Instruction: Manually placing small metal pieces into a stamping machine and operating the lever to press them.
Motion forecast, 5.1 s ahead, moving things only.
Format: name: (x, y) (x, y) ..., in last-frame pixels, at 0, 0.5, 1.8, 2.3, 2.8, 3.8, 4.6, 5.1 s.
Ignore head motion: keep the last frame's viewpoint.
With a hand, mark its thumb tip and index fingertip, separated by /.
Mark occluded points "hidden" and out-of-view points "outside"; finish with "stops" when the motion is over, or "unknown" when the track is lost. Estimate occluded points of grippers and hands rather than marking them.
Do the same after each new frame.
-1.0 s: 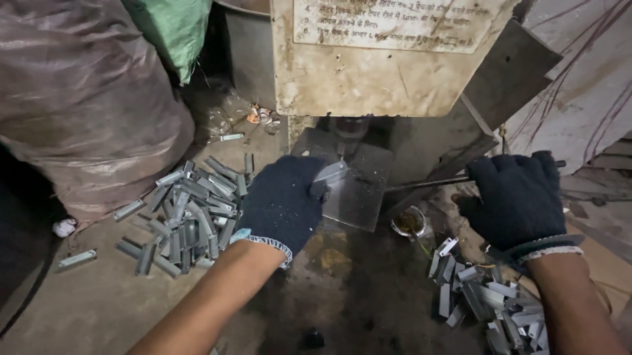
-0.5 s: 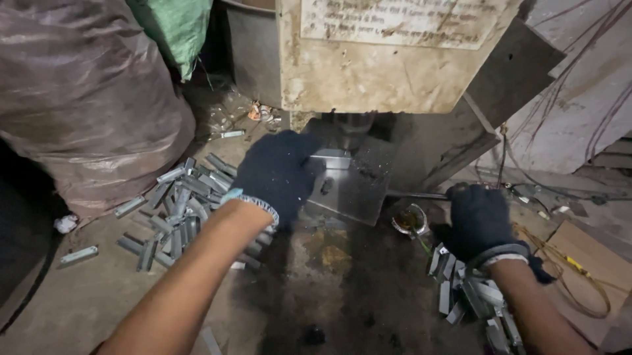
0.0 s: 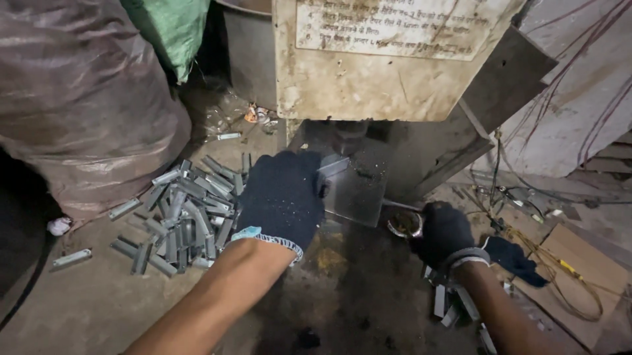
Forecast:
dark metal lever rod: (415, 208) (421, 202) (451, 180) (444, 193) (431, 197) (450, 182) stops
small grey metal channel piece: hidden hidden (260, 136) (327, 166) (325, 163) (319, 165) (317, 181) (332, 177)
left hand: (314, 182)/(315, 167) (312, 180)/(314, 159) (274, 154)/(264, 107) (336, 174)/(324, 120) (331, 176)/(316, 146) (325, 174)/(317, 153) (326, 173)/(313, 164) (321, 189)/(318, 184)
right hand: (411, 242)/(425, 222) (429, 224)/(435, 209) (448, 205)/(469, 186) (443, 216)/(456, 192) (428, 226)/(445, 202) (455, 201)/(470, 182) (450, 202)/(464, 177) (446, 208)/(461, 185)

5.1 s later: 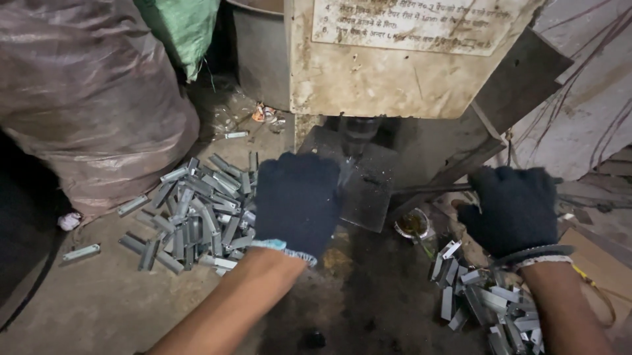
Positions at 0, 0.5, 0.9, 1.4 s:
dark metal lever rod: (458, 187) (441, 201) (427, 209) (432, 207)
small grey metal channel piece: (344, 176) (334, 161) stops
left hand: (332, 188)/(329, 183) (313, 157)/(314, 146) (314, 158)/(323, 136) (315, 154)/(323, 144)
right hand: (457, 210)/(473, 187) (440, 232)/(458, 206) (421, 240)/(442, 217) (440, 235)/(446, 207)

